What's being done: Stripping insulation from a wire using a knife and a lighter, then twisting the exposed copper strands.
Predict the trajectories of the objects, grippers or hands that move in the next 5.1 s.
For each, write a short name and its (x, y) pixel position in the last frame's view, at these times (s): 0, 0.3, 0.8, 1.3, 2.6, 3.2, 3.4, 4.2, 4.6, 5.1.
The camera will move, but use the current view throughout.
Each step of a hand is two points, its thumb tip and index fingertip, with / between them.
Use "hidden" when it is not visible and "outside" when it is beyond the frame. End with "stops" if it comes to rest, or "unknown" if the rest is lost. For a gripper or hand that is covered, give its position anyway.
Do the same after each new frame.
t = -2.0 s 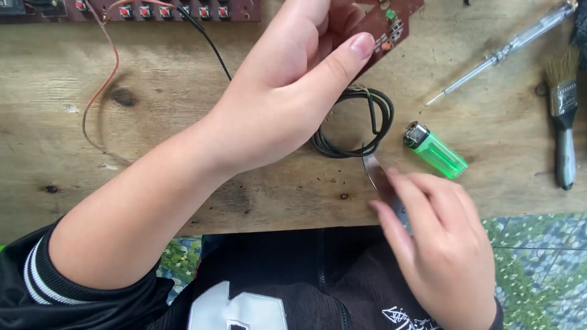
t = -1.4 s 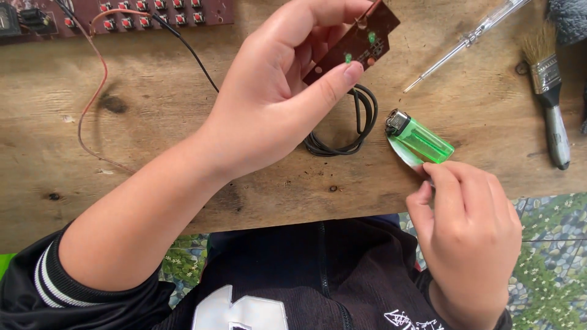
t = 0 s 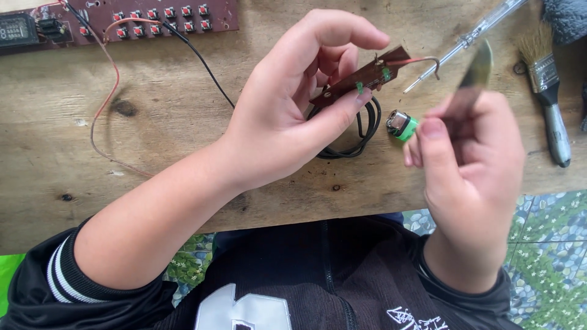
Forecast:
small brown circuit board: (362, 78) (370, 93) (375, 107) (377, 105) (362, 98) (358, 97) (358, 98) (356, 101) stops
small steel knife: (468, 90) (496, 56) hidden hidden (415, 147) (415, 137) (414, 137) (418, 139) stops
short reddish-brown wire: (422, 60) (455, 61) (447, 42) hidden (383, 24) (377, 22) (379, 25) (382, 28) stops
left hand: (363, 89)/(376, 45) (374, 99)/(391, 70) (378, 115)/(399, 86) (375, 115)/(383, 72) (355, 90)/(398, 73) (359, 89)/(392, 71) (360, 90)/(392, 73) (351, 91)/(395, 75) stops
right hand: (428, 117)/(434, 123) (492, 75)/(451, 42) (489, 30)/outside outside/(410, 30) (426, 165)/(438, 152) (428, 151)/(437, 139) (428, 149)/(438, 138) (438, 144)/(440, 138) (441, 144)/(446, 135) (441, 146)/(448, 144)

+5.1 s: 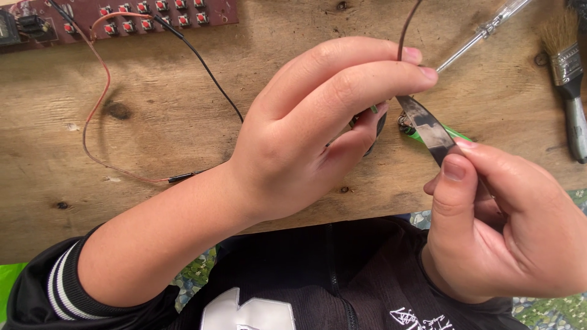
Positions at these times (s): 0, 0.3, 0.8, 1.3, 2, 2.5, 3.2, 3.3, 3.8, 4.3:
small brown circuit board: (372, 108) (370, 107) (373, 109) (377, 102) (383, 78) (391, 91) (383, 98) (386, 98) (402, 74) (398, 77)
small steel knife: (440, 145) (442, 143) (438, 143) (437, 132) (519, 62) (440, 140) (432, 136) (432, 135) (424, 126) (422, 122)
short reddish-brown wire: (406, 25) (405, 20) (411, 24) (412, 25) (387, 6) (407, 16) (419, 21) (428, 21) (454, 43) (483, 42)
left hand: (368, 87)/(424, 78) (356, 91)/(419, 78) (376, 87)/(422, 80) (379, 94)/(417, 79) (394, 98)/(397, 31) (399, 97)/(422, 63) (405, 102)/(421, 76) (406, 105)/(422, 72) (387, 80)/(397, 13) (391, 91)/(407, 55)
right hand: (464, 149)/(470, 146) (466, 148)/(471, 145) (459, 145)/(465, 142) (460, 138)/(463, 132) (531, 71)/(522, 88) (453, 141)/(446, 154) (445, 134)/(435, 152) (444, 131)/(433, 152) (435, 126)/(424, 150) (432, 127)/(426, 144)

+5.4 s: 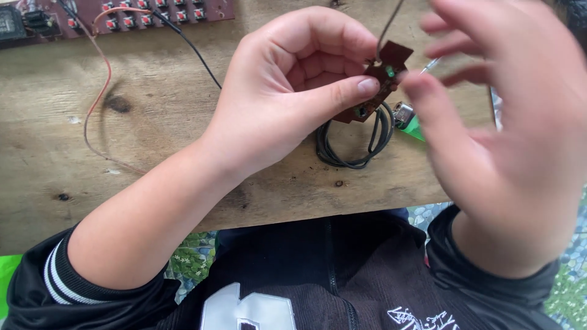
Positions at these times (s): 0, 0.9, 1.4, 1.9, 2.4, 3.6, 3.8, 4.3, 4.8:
small brown circuit board: (376, 82) (344, 55) (345, 44) (346, 31) (339, 31) (359, 53) (362, 57) (366, 46) (363, 46)
short reddish-brown wire: (392, 18) (356, 8) outside outside outside (433, 57) (449, 13) (461, 10) (459, 17)
left hand: (377, 90)/(370, 47) (328, 35)/(327, 43) (376, 46)/(372, 36) (327, 5)/(344, 11) (331, 14)/(340, 15) (332, 45)/(334, 54) (335, 46)/(338, 59) (335, 34)/(341, 52) (341, 37)/(341, 49)
right hand: (472, 82)/(512, 42) (349, 20)/(354, 20) outside (376, 10)/outside (365, 11)/(373, 5) (354, 25)/(363, 14) (361, 23)/(375, 17) (377, 12)/(387, 9) (373, 15)/(387, 10)

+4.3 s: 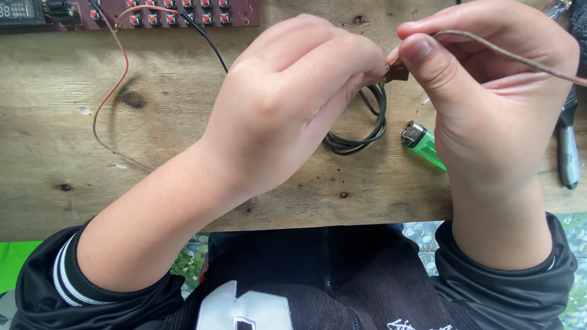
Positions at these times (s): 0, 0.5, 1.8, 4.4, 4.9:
small brown circuit board: (394, 72) (391, 71) (384, 81) hidden hidden
short reddish-brown wire: (491, 46) (487, 53) (492, 29) hidden hidden
right hand: (403, 35)/(412, 33) (399, 38)/(412, 34) (403, 21)/(406, 23) unknown

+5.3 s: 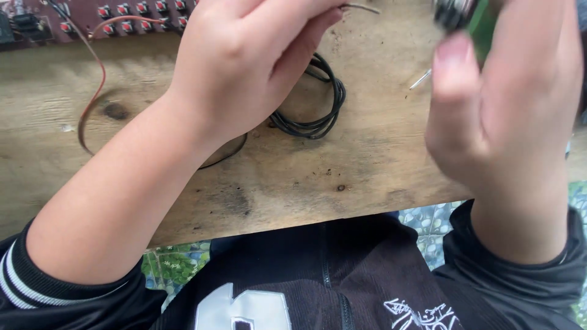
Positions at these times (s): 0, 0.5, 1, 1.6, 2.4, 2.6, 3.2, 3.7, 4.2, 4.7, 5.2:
green lighter: (470, 20) (403, 24) (408, 16) (401, 25) (402, 23) (402, 21) (406, 17) stops
short reddish-brown wire: (358, 6) outside outside outside outside outside outside outside outside outside outside
left hand: (321, 5)/outside outside (307, 1)/outside outside (313, 2)/outside (314, 4)/outside (312, 0)/outside outside stops
right hand: (449, 64)/(451, 41) (369, 11)/(383, 41) (374, 4)/(367, 24) (361, 15)/(365, 21) (359, 16)/(364, 22) (359, 14)/(365, 20) (363, 11)/(366, 18) (361, 14)/(367, 19) (362, 10)/(367, 16) (362, 10)/(367, 17) (358, 14)/(366, 18)

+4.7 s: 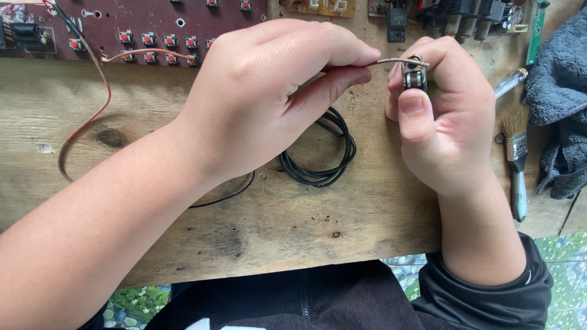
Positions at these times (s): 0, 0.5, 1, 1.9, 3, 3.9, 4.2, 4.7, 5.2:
green lighter: (415, 78) (411, 80) (408, 80) (402, 81) (398, 80) stops
short reddish-brown wire: (387, 60) (385, 62) (384, 64) (381, 64) (377, 63) (375, 63) stops
left hand: (365, 67)/(368, 57) (362, 69)/(365, 59) (356, 69)/(363, 62) (356, 69)/(360, 64) (355, 66)/(356, 66) (354, 65)/(353, 67) (355, 67)/(353, 69) (354, 66)/(350, 68) (355, 64)/(348, 69)
right hand: (406, 90)/(397, 87) (401, 93)/(396, 87) (403, 93)/(391, 88) (395, 94)/(386, 91) (392, 92)/(383, 89) stops

